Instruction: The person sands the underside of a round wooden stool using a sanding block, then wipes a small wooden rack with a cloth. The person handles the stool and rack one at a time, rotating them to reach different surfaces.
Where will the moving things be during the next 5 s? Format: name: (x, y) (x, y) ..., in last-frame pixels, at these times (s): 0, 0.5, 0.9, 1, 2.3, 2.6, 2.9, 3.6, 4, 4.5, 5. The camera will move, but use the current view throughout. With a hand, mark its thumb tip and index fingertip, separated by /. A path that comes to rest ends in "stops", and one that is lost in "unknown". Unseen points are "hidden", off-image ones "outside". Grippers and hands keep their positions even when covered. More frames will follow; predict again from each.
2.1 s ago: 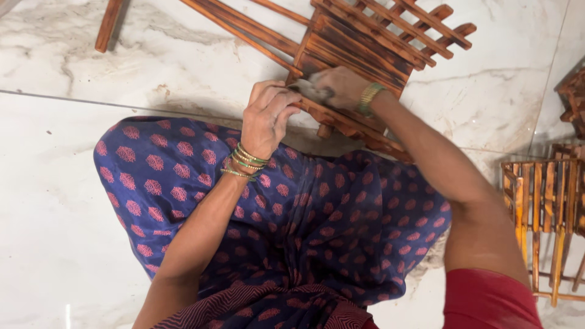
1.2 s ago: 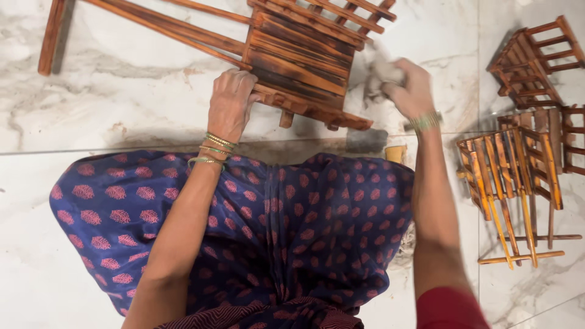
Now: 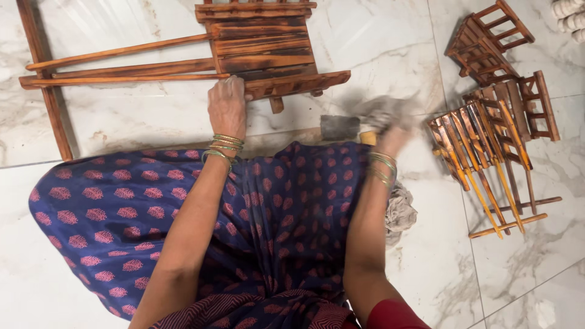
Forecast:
small grey wiping cloth: (388, 111) (310, 95) (298, 97) (302, 97) (265, 105) (262, 108) (263, 110) (268, 102) (250, 103) (253, 100) (253, 106)
left hand: (250, 93)/(240, 81) (248, 98)/(238, 84) (249, 97)/(237, 84) (249, 97)/(236, 83) (236, 99)/(235, 84) stops
right hand: (400, 107)/(392, 110) (303, 100)/(310, 84) (304, 94)/(302, 84) (305, 96)/(302, 90) (267, 108)/(265, 97) (262, 111)/(260, 99) (264, 108)/(263, 97) (262, 101)/(265, 89) (243, 113)/(241, 97) (241, 99)/(247, 97) (249, 121)/(244, 111)

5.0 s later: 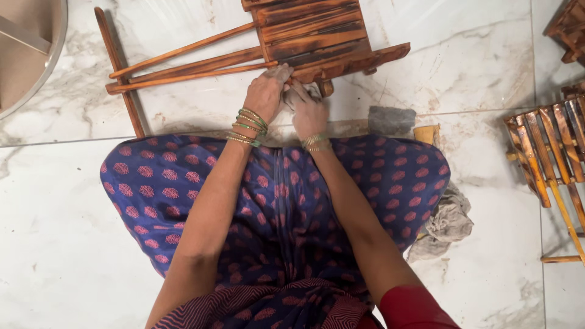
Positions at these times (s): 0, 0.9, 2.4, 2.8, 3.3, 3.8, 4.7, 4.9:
large slatted wooden cart-shaped rack: (313, 32) (314, 23) (315, 24) (308, 20) (302, 27) stops
small grey wiping cloth: (300, 93) (340, 86) (290, 90) (324, 111) (329, 83) (364, 80) (357, 81) (358, 85)
left hand: (284, 86)/(290, 68) (284, 80)/(293, 59) (288, 77)/(295, 60) (278, 73)/(286, 59) (252, 81)/(264, 61) (248, 79)/(260, 63) (253, 75)/(263, 61) (255, 74)/(264, 60)
right hand: (295, 108)/(291, 98) (319, 82)/(321, 84) (252, 95)/(263, 83) (318, 120)/(328, 108) (318, 80)/(339, 63) (363, 71)/(369, 64) (354, 69)/(364, 73) (372, 75)/(375, 73)

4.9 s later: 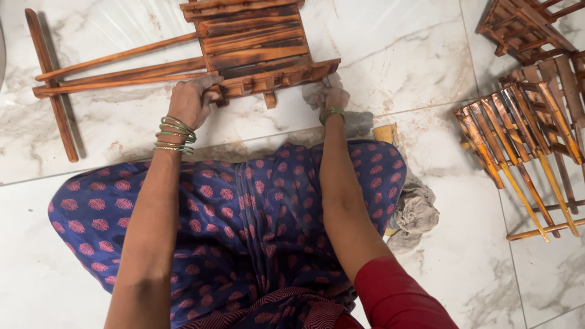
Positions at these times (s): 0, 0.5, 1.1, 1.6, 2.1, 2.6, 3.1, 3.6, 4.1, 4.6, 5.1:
large slatted wooden cart-shaped rack: (253, 44) (254, 39) (253, 39) (253, 34) (259, 35) (247, 50) (242, 67) (248, 64) (243, 68) (250, 67) (245, 68)
small grey wiping cloth: (318, 93) (296, 63) (378, 38) (265, 56) (297, 66) (259, 92) (230, 44) (229, 76) (239, 20) (263, 99) (259, 24)
left hand: (213, 93)/(220, 78) (198, 83)/(209, 68) (203, 85)/(213, 69) (208, 85)/(213, 69) (199, 70)/(205, 53) (226, 70)/(192, 73) (201, 66)/(170, 56) (225, 117)/(203, 97) (230, 120)/(201, 98) (236, 121)/(206, 97) (244, 126)/(206, 96)
right hand: (330, 83)/(332, 81) (302, 83)/(296, 64) (379, 45)/(374, 29) (228, 63)/(228, 61) (312, 63)/(304, 57) (268, 86)/(271, 78) (238, 33)/(232, 17) (236, 84)/(231, 80) (235, 32)/(223, 19) (265, 105)/(254, 91) (262, 34)/(251, 10)

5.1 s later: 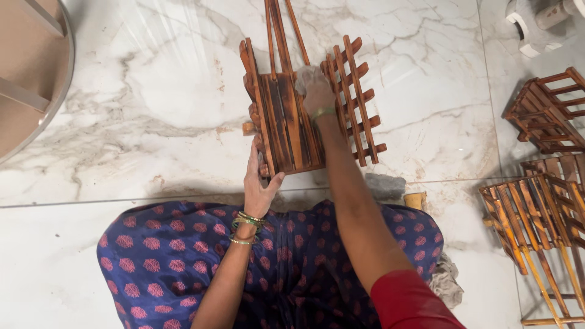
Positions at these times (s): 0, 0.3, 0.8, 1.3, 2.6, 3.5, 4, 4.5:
large slatted wooden cart-shaped rack: (294, 121) (296, 119) (299, 119) (305, 120) (307, 124) stops
small grey wiping cloth: (308, 79) (311, 134) (353, 62) (359, 64) (345, 100) (301, 140) (358, 48) (379, 133)
left hand: (282, 173)/(251, 140) (279, 171)/(249, 140) (283, 172)/(250, 145) (287, 179)/(268, 156) (287, 180)/(270, 157) (287, 178)/(272, 155) (293, 180)/(274, 158) (291, 177)/(274, 155)
right hand: (309, 88)/(303, 66) (306, 140)/(304, 130) (346, 74)/(347, 56) (330, 70)/(334, 55) (333, 104)/(343, 104) (306, 157)/(301, 133) (349, 66)/(351, 54) (365, 158)/(367, 154)

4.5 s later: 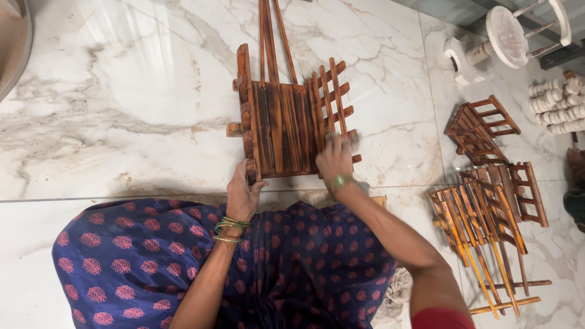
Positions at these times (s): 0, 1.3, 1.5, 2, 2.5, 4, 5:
large slatted wooden cart-shaped rack: (284, 128) (270, 113) (267, 110) (251, 112) (253, 114) (249, 114) (245, 112)
small grey wiping cloth: (346, 142) (348, 170) (324, 144) (261, 183) (273, 152) (289, 160) (277, 147)
left hand: (264, 180)/(248, 157) (240, 149)/(223, 122) (231, 142)/(213, 111) (199, 112)/(167, 87) (262, 174)/(253, 153) (250, 171)/(245, 150) (245, 173)/(241, 154)
right hand: (333, 165)/(334, 161) (352, 168)/(356, 153) (327, 149)/(333, 135) (267, 176)/(266, 165) (270, 162)/(280, 144) (287, 154)/(288, 143) (276, 149)/(271, 137)

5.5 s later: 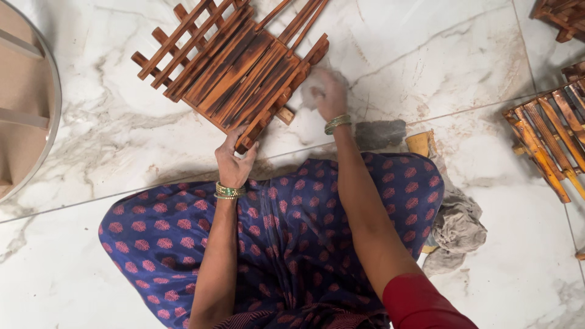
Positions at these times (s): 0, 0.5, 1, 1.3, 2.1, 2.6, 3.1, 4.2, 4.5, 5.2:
small grey wiping cloth: (317, 87) (304, 104) (331, 72) (319, 75) (288, 112) (286, 119) (283, 136) (266, 155) (270, 154) (303, 79)
left hand: (255, 143)/(246, 126) (258, 143)/(248, 125) (256, 147)/(246, 129) (257, 149)/(246, 129) (263, 137)/(252, 120) (259, 146)/(242, 130) (246, 138)/(248, 128) (247, 141)/(245, 130) (248, 140)/(246, 129) (280, 125)/(255, 104)
right hand: (314, 89)/(315, 71) (294, 85)/(292, 79) (336, 74)/(327, 56) (320, 78)/(315, 66) (285, 124)/(285, 117) (285, 124)/(288, 104) (280, 128)/(277, 118) (267, 157)/(268, 149) (270, 158)/(268, 153) (302, 97)/(312, 81)

